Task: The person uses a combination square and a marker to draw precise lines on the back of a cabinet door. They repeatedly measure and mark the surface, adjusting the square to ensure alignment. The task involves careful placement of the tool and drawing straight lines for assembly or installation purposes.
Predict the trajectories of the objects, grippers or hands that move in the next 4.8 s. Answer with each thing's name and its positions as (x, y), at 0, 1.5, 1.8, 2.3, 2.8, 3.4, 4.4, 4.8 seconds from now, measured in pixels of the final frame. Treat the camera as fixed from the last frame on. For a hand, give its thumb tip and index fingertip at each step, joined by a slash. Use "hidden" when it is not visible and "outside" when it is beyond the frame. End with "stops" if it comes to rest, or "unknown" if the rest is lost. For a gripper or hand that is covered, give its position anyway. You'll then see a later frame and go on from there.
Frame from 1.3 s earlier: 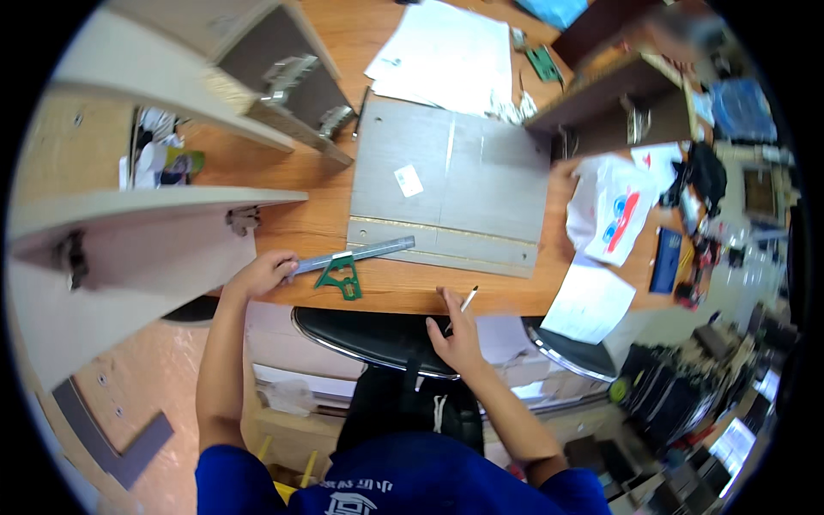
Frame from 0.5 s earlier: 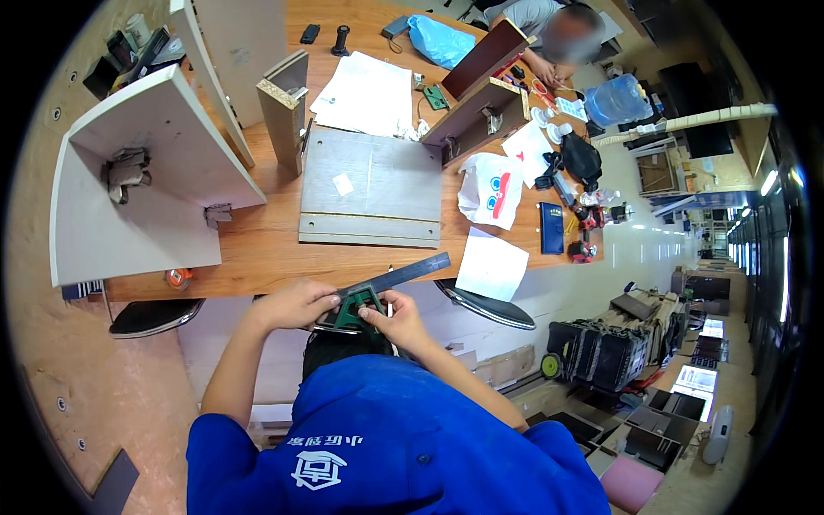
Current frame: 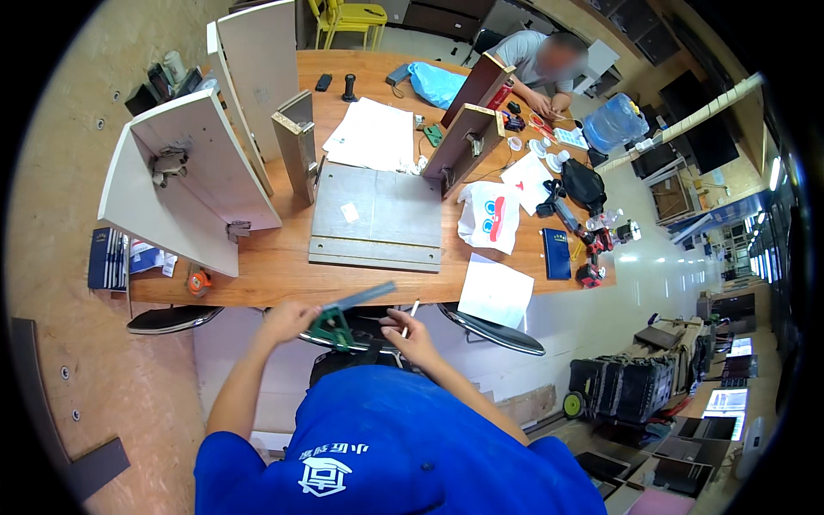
green combination square with steel ruler: (335, 315) (311, 254) (333, 283) (345, 305) (338, 286) (318, 272) stops
white marker pen: (409, 319) (386, 310) (347, 295) (359, 310) (349, 288) (345, 292) (376, 283) (379, 280)
left hand: (318, 311)/(305, 322) (303, 249)/(290, 253) (319, 274)/(313, 280) (330, 300)/(325, 302) (310, 291)/(306, 292) (308, 274)/(311, 276) stops
right hand: (383, 331)/(383, 313) (359, 314)/(364, 310) (330, 289)/(327, 292) (338, 313)/(335, 318) (333, 286)/(328, 296) (321, 289)/(324, 284) (357, 289)/(362, 269) (360, 287)/(364, 267)

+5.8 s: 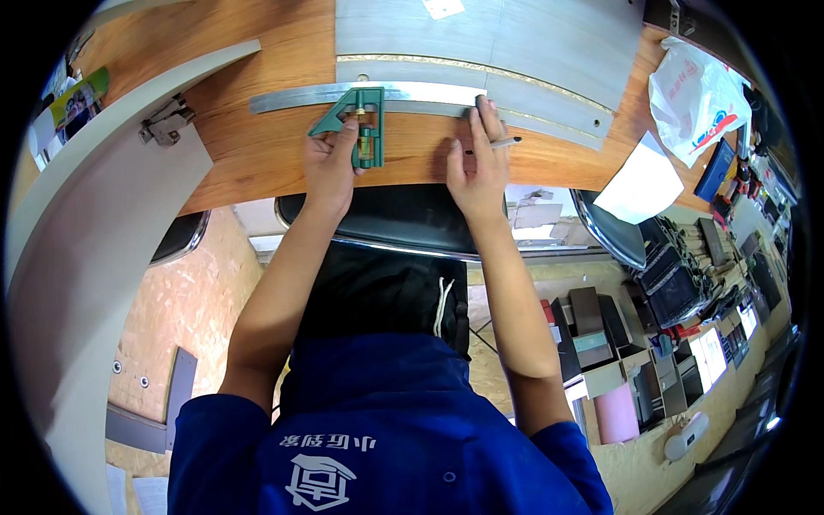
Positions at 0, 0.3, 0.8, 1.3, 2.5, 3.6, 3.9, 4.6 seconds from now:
green combination square with steel ruler: (367, 100) (366, 100) (366, 99) (365, 100) (367, 101) (370, 110) (403, 143) (543, 345)
white marker pen: (498, 143) (497, 143) (498, 144) (498, 144) (503, 141) (494, 137) (540, 183) (593, 340)
left hand: (353, 119)/(351, 119) (351, 119)/(345, 121) (349, 120)/(344, 118) (349, 120)/(347, 119) (360, 117)/(360, 116) (350, 123)/(337, 121) (381, 174)/(372, 158) (524, 361)/(526, 328)
right hand: (458, 142)/(471, 108) (456, 142)/(469, 110) (457, 143)/(469, 109) (459, 142)/(469, 109) (466, 140)/(472, 107) (454, 140)/(470, 106) (505, 173)/(509, 144) (589, 354)/(575, 322)

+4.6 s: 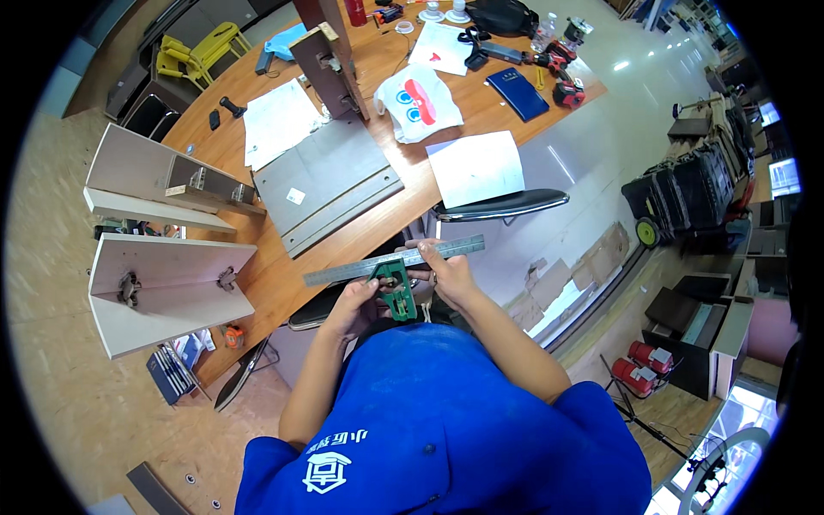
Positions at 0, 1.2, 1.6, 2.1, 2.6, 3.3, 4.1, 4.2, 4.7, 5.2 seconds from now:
green combination square with steel ruler: (391, 269) (308, 284) (279, 276) (293, 260) (349, 250) (352, 250) (355, 251) (343, 255) (269, 258) (286, 250)
white marker pen: (435, 242) (341, 249) (316, 246) (334, 237) (397, 230) (446, 233) (367, 227) (354, 227) (317, 231) (342, 219)
left hand: (380, 283)/(394, 278) (295, 293)/(314, 287) (269, 282)/(283, 275) (291, 260)/(308, 261) (345, 260)/(352, 262) (362, 267)/(371, 266) (306, 267)/(319, 265) (296, 266)/(313, 266) (260, 264)/(283, 269) (278, 253)/(304, 261)
right hand: (421, 244)/(407, 245) (325, 264)/(323, 272) (292, 261)/(288, 260) (310, 249)/(304, 244) (364, 239)/(355, 232) (421, 251)/(405, 250) (330, 259)/(325, 253) (318, 259)/(317, 253) (278, 258)/(282, 247) (302, 246)/(302, 236)

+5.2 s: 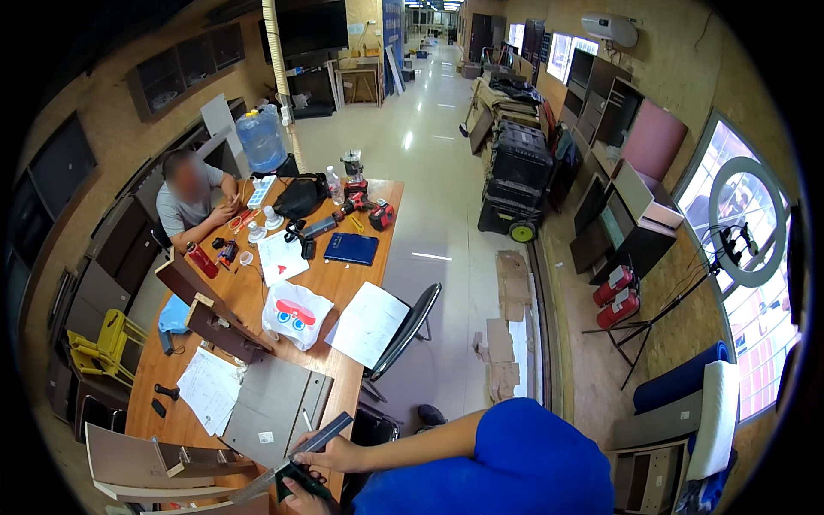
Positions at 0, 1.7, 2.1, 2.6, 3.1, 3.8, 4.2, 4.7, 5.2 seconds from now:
green combination square with steel ruler: (288, 467) outside outside outside (381, 439) (398, 389) (386, 411) (365, 478) outside
white marker pen: (308, 424) (365, 497) outside (386, 472) (388, 386) (396, 336) (387, 355) (360, 428) (345, 468)
left hand: (285, 472)/(307, 469) outside outside outside (380, 447)/(394, 435) (397, 398)/(405, 390) (386, 422)/(391, 409) (365, 493)/(370, 476) outside/(363, 511)
right hand: (296, 457)/(292, 452) outside outside (392, 511)/(387, 508) (391, 422)/(384, 420) (404, 365)/(399, 369) (392, 386)/(387, 385) (367, 465)/(366, 456) (357, 499)/(357, 488)

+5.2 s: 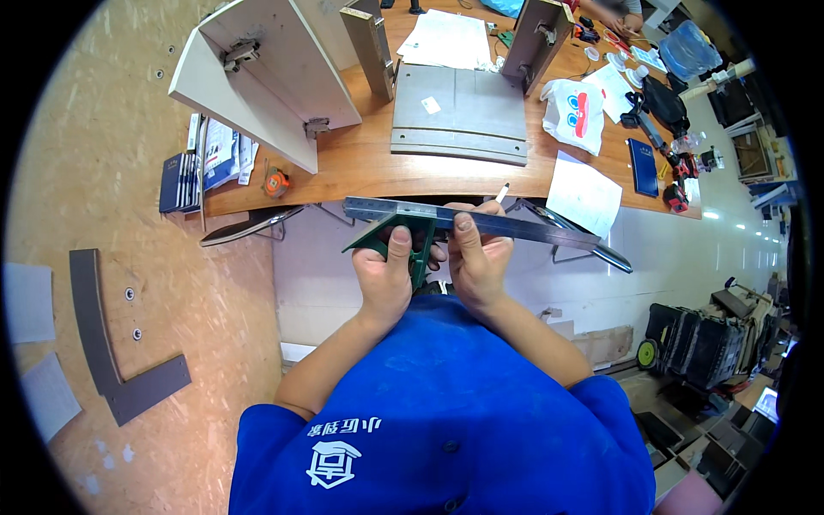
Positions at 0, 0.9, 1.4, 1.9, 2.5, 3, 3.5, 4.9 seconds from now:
green combination square with steel ruler: (422, 220) (484, 221) (474, 223) (469, 228) (459, 232) (462, 227) (462, 225) (455, 217)
white marker pen: (500, 196) (560, 193) hidden hidden hidden hidden hidden hidden
left hand: (405, 227)/(426, 227) (463, 228)/(478, 225) (449, 230)/(470, 225) (445, 236)/(466, 229) (421, 240)/(455, 231) (445, 243)/(461, 235) (447, 242)/(459, 235) (436, 233)/(452, 223)
right hand: (458, 217)/(465, 215) (511, 217)/(512, 212) (513, 222)/(513, 214) (498, 227)/(502, 226) (487, 229)/(491, 229) (488, 225)/(488, 225) (487, 223)/(488, 223) (479, 214)/(475, 211)

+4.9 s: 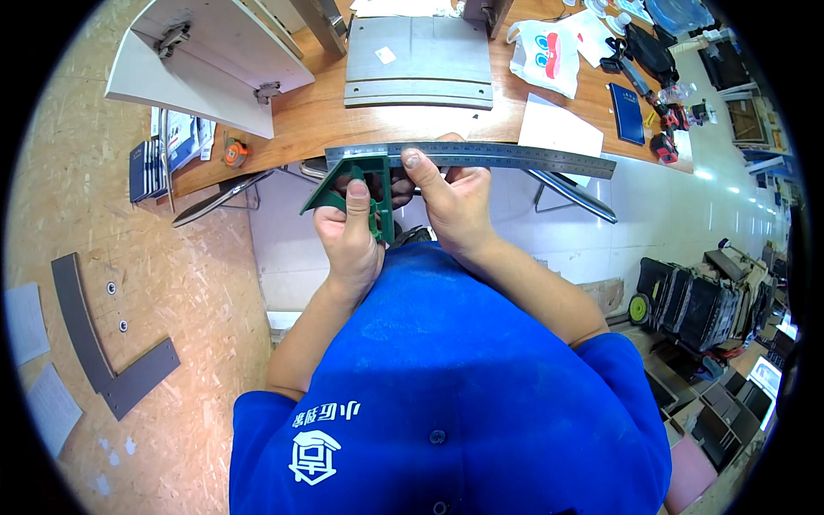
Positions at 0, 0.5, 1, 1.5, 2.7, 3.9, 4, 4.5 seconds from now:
green combination square with steel ruler: (380, 164) (346, 172) (301, 189) (297, 184) (461, 132) (444, 121) (417, 117) (326, 114)
white marker pen: hidden (425, 141) (373, 153) (369, 149) hidden (504, 96) (476, 90) (409, 132)
left hand: (357, 183)/(381, 171) (328, 189)/(346, 177) (286, 207)/(304, 192) (281, 200)/(302, 187) (445, 150)/(451, 139) (431, 134)/(438, 136) (404, 129)/(413, 130) (312, 120)/(325, 122)
right hand: (406, 157)/(405, 155) (369, 166)/(364, 171) (320, 182)/(318, 187) (317, 176)/(314, 182) (497, 121)/(486, 130) (474, 110)/(471, 122) (444, 105)/(441, 116) (376, 129)/(389, 128)

